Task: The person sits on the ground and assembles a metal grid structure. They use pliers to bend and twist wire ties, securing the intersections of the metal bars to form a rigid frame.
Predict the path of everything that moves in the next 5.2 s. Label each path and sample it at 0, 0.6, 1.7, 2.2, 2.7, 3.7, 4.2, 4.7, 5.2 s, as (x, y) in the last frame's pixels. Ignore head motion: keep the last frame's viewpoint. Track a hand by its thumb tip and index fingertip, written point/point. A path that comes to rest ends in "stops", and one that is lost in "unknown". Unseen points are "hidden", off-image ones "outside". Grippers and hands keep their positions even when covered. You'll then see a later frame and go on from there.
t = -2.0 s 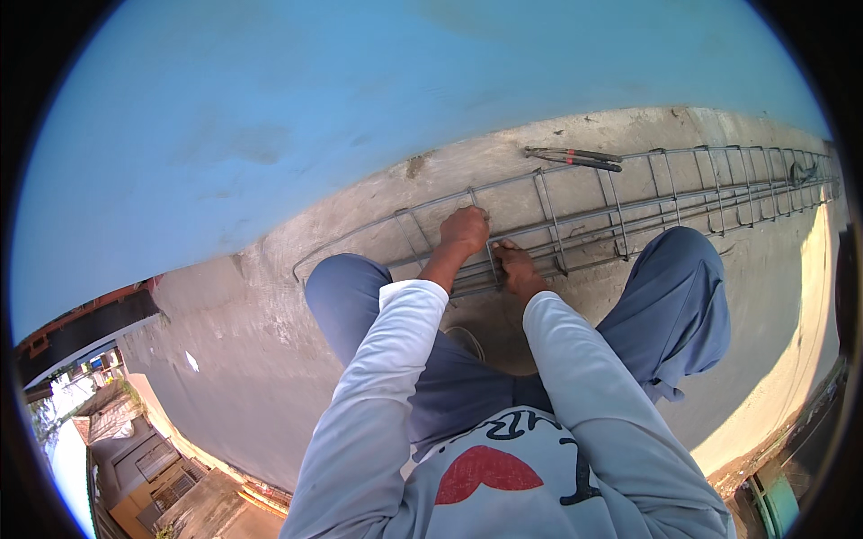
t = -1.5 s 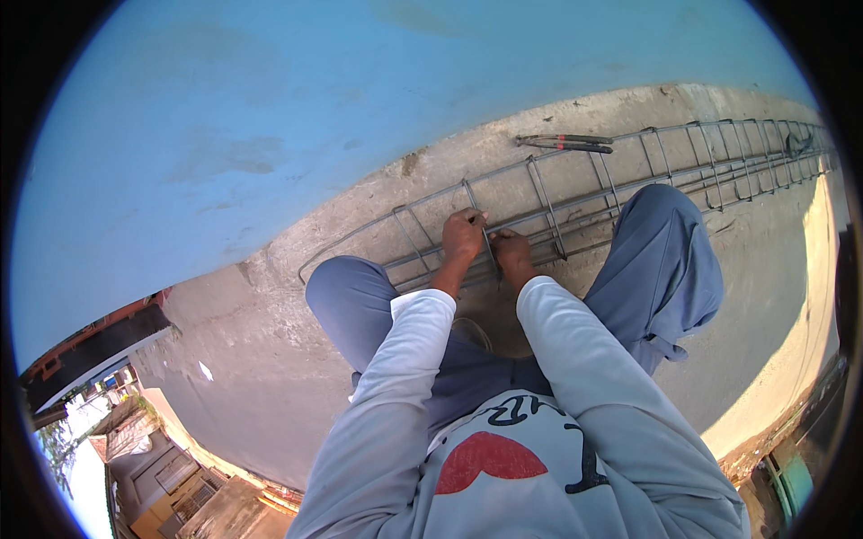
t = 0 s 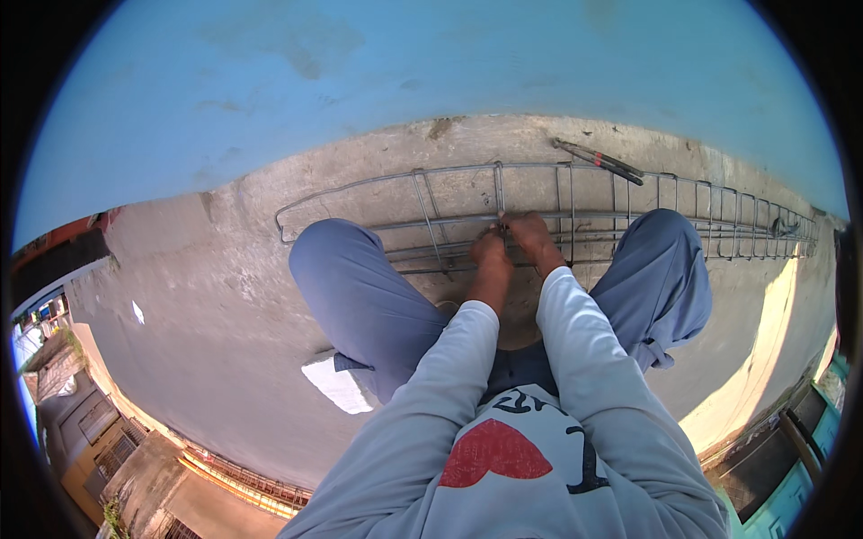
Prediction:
black and red pliers: (597, 159) (597, 159) (597, 159) (597, 159) (597, 159) (597, 159) (597, 159) (587, 155) (584, 184)
thin tie wire: (503, 230) (499, 227) (497, 215) (496, 216) (500, 215) (519, 205) (510, 219) (494, 216) (500, 219)
left hand: (493, 224)/(496, 226) (491, 221)/(494, 223) (495, 211)/(491, 207) (495, 213)/(493, 209) (504, 216)/(503, 210) (509, 217)/(497, 198) (505, 220)/(499, 205) (488, 216)/(482, 210) (496, 222)/(493, 219)
right hand: (499, 222)/(509, 230) (498, 217)/(513, 229) (494, 220)/(506, 227) (495, 219)/(504, 227) (506, 224)/(511, 226) (533, 199)/(537, 198) (529, 210)/(537, 221) (614, 169)/(609, 155) (604, 195)/(593, 183)

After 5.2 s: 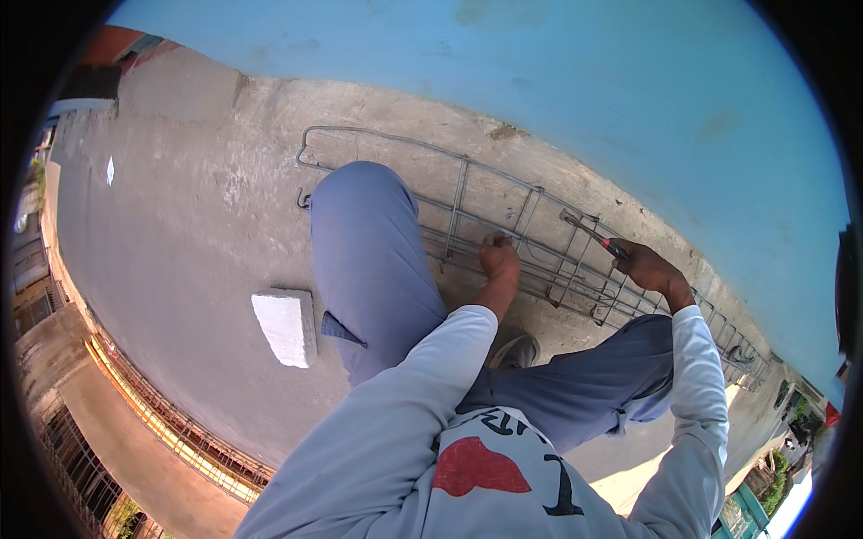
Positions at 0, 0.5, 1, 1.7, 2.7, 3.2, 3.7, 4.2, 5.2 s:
black and red pliers: (604, 243) (561, 233) (558, 252) (571, 244) (565, 268) (572, 252) (569, 262) (573, 252) (569, 246)
thin tie wire: (510, 237) (511, 237) (510, 239) (534, 239) hidden hidden hidden hidden hidden
left hand: (505, 238)/(502, 234) (512, 243)/(510, 234) (518, 241)/(516, 239) (546, 229)/(560, 232) (538, 226)/(553, 234) (538, 220)/(554, 231) (541, 228)/(558, 233) (545, 224)/(565, 234) (575, 240)/(573, 258)
right hand: (618, 259)/(611, 246) (585, 244)/(571, 224) (573, 271)/(584, 268) (598, 259)/(594, 234) (570, 281)/(575, 299) (593, 265)/(604, 256) (580, 277)/(591, 281) (590, 267)/(603, 268) (580, 274)/(581, 249)

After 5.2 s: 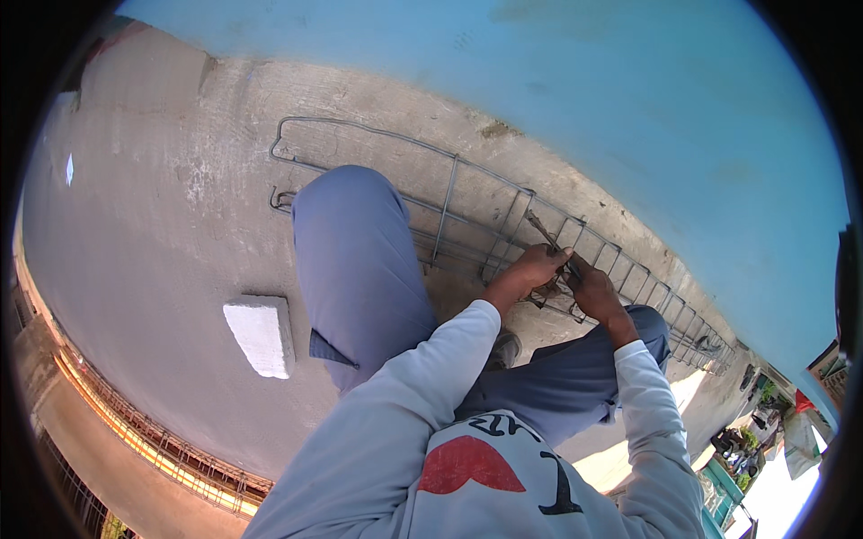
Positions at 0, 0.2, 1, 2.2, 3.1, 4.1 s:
black and red pliers: (556, 249) (557, 244) (523, 206) stops
thin tie wire: hidden (539, 225) (595, 218) (561, 211) (535, 290) (540, 254)
left hand: (563, 245)/(559, 261) (553, 231)/(540, 240) (589, 243)/(571, 252) (551, 192)/(552, 196) (538, 253)/(533, 246) (561, 241)/(560, 232)
right hand: (566, 278)/(567, 253) (566, 269)/(569, 237) (607, 223)/(582, 221) (569, 241)/(555, 236) (546, 287)/(545, 282) (533, 254)/(535, 252)

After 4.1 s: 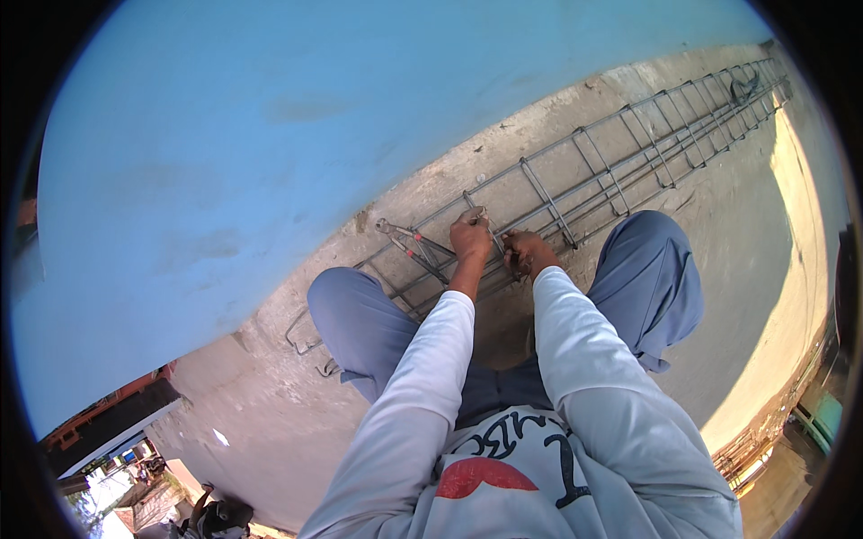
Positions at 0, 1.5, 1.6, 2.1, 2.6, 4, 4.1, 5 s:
left hand: (487, 215)/(482, 208) (492, 246)/(489, 239) (491, 244)/(490, 237) (495, 232)/(491, 231) (489, 231)/(491, 224) (507, 235)/(486, 224) (506, 236)/(485, 224) (490, 234)/(478, 225)
right hand: (499, 238)/(499, 235) (499, 235)/(515, 239) (498, 236)/(515, 240) (496, 238)/(514, 240) (495, 236)/(509, 237) (503, 215)/(506, 210) (503, 215)/(507, 211) (425, 240)/(432, 224)

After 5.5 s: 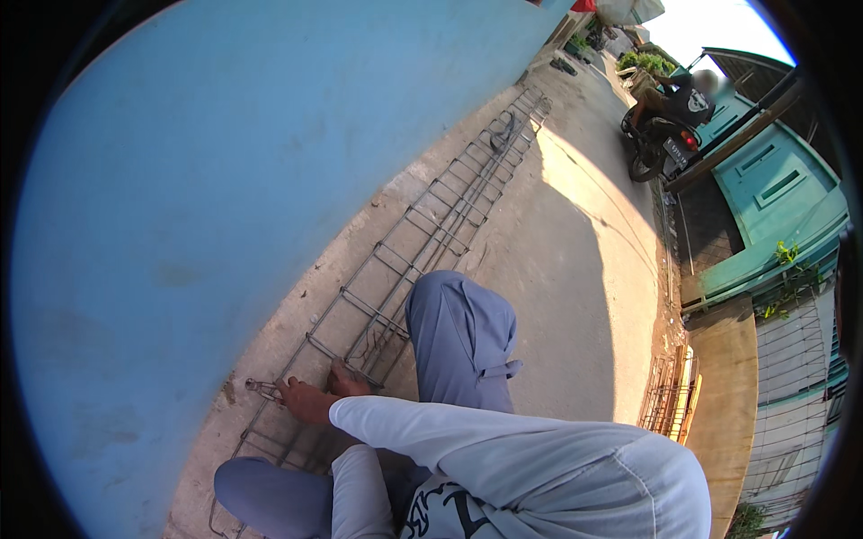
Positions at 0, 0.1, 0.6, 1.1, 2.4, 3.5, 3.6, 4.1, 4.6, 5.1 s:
black and red pliers: (275, 393) (285, 388) (311, 335) (331, 337) (366, 337) (377, 351) (375, 349) (372, 328) (374, 339) (358, 337)
left hand: (354, 370)/(341, 358) (373, 366)/(360, 356) (333, 377)/(333, 376) (335, 374)/(339, 379) (350, 341)/(365, 332) (350, 336)/(367, 326) (350, 338)/(363, 328) (352, 330)/(367, 325) (349, 336)/(366, 327) (340, 346)/(368, 336)
right hand: (282, 408)/(282, 384) (291, 404)/(294, 392) (342, 321)/(308, 322) (362, 327)/(340, 326) (389, 315)/(363, 304) (385, 356)/(406, 363) (383, 362)/(407, 364) (391, 312)/(392, 305) (404, 336)/(390, 320) (379, 320)/(386, 303)

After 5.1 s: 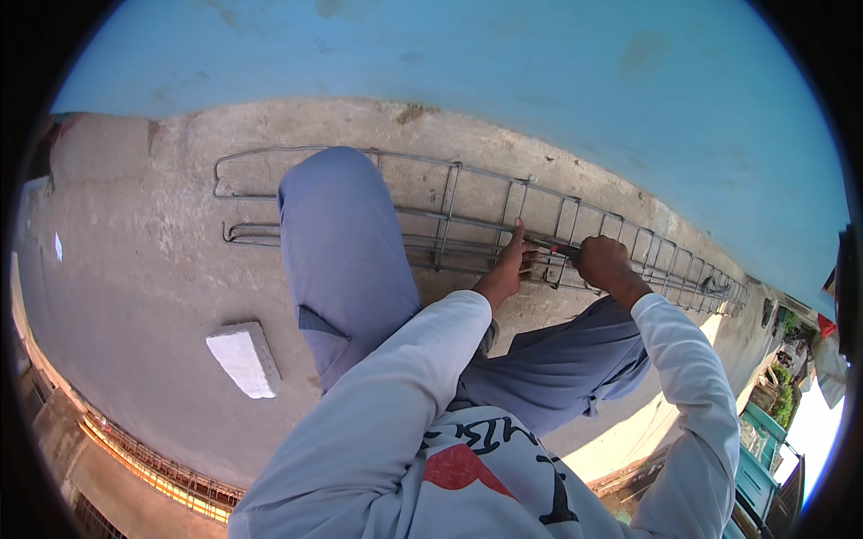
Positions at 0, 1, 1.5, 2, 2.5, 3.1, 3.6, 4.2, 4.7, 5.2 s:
black and red pliers: (553, 247) (554, 257) (554, 263) (553, 264) (553, 262) (554, 259) (552, 271) (548, 244) (536, 222) (524, 204)
thin tie wire: hidden hidden hidden hidden hidden hidden hidden hidden (518, 228) (497, 173)
left hand: (520, 223)/(536, 246) (526, 236)/(539, 244) (534, 247)/(543, 247) (536, 248)/(545, 249) (529, 239)/(538, 253) (533, 237)/(544, 242) (521, 227)/(543, 236) (532, 223)/(554, 239) (515, 217)/(521, 224) (491, 182)/(492, 194)
right hand: (574, 260)/(592, 262) (580, 284)/(583, 255) (573, 290)/(582, 254) (571, 287)/(580, 258) (555, 283)/(565, 291) (572, 287)/(580, 260) (567, 267)/(560, 293) (574, 277)/(541, 271) (584, 268)/(541, 249) (533, 208)/(544, 184)

